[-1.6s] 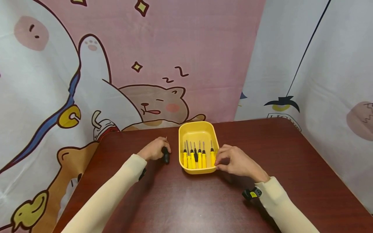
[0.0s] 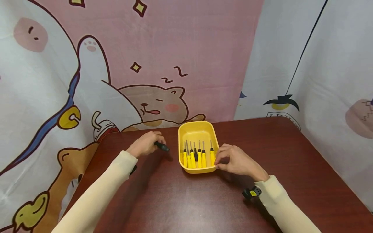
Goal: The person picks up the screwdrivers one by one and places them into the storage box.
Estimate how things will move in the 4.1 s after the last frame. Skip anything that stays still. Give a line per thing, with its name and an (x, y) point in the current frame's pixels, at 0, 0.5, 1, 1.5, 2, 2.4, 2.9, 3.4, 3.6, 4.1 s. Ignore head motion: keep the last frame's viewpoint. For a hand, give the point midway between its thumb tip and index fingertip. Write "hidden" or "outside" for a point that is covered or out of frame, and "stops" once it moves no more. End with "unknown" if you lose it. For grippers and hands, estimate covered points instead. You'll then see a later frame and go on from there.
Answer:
thick black-handled screwdriver: (161, 146) (168, 139) (187, 141) (198, 146) (206, 150) (208, 153) (210, 153) (211, 153) (212, 153) (214, 156)
left hand: (165, 147) (172, 139) (189, 139) (201, 144) (209, 150) (212, 153) (214, 155) stops

